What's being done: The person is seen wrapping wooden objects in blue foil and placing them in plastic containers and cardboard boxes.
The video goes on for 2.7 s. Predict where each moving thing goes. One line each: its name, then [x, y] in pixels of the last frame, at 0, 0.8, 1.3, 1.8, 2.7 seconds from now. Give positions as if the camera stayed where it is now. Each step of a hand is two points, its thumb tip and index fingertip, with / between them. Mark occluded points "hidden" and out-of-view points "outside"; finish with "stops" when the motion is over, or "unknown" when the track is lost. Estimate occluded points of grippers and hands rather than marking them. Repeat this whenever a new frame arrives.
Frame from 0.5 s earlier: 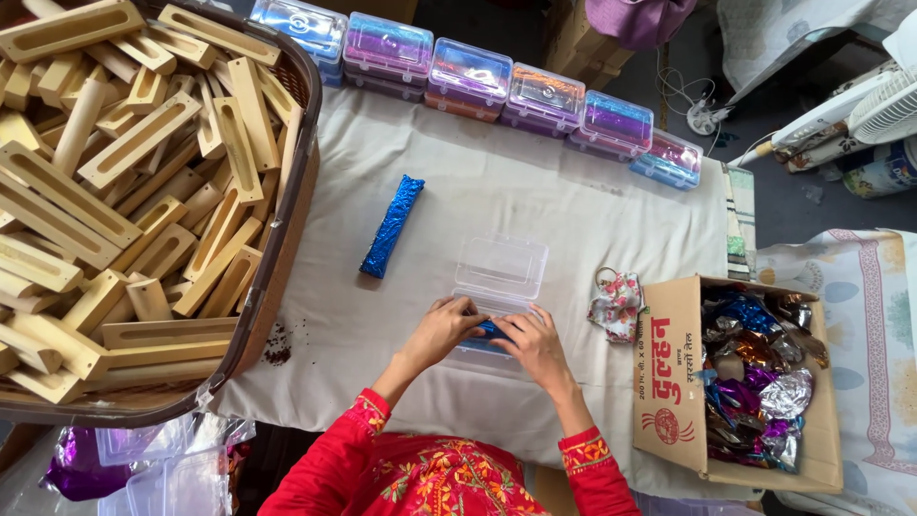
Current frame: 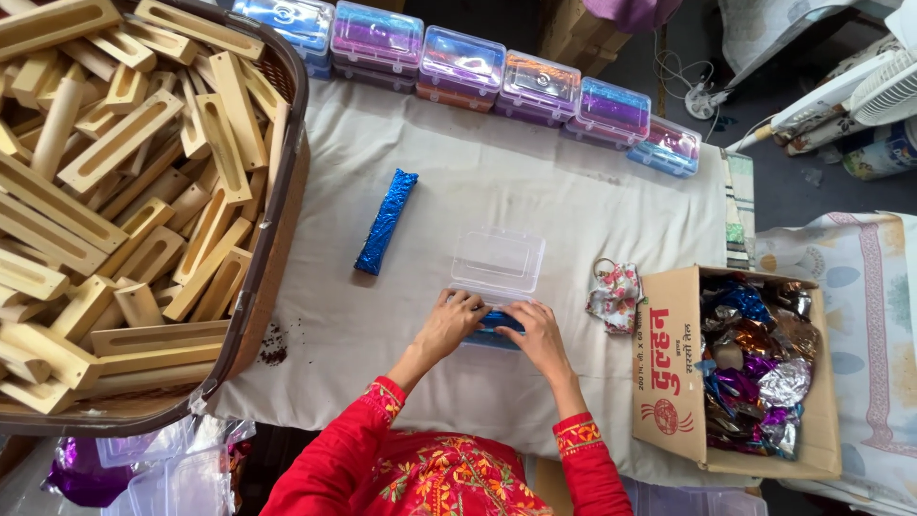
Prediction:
blue foil-wrapped wooden piece: [387, 221] [387, 221] [387, 221] [393, 219] [457, 292]
left hand: [481, 327]/[487, 309] [480, 324]/[486, 309] [475, 320]/[480, 307] [390, 264]/[378, 247] [435, 303]/[439, 293]
right hand: [498, 331]/[502, 308] [506, 323]/[508, 313] [501, 319]/[503, 309] [554, 340]/[560, 331] [465, 322]/[465, 291]

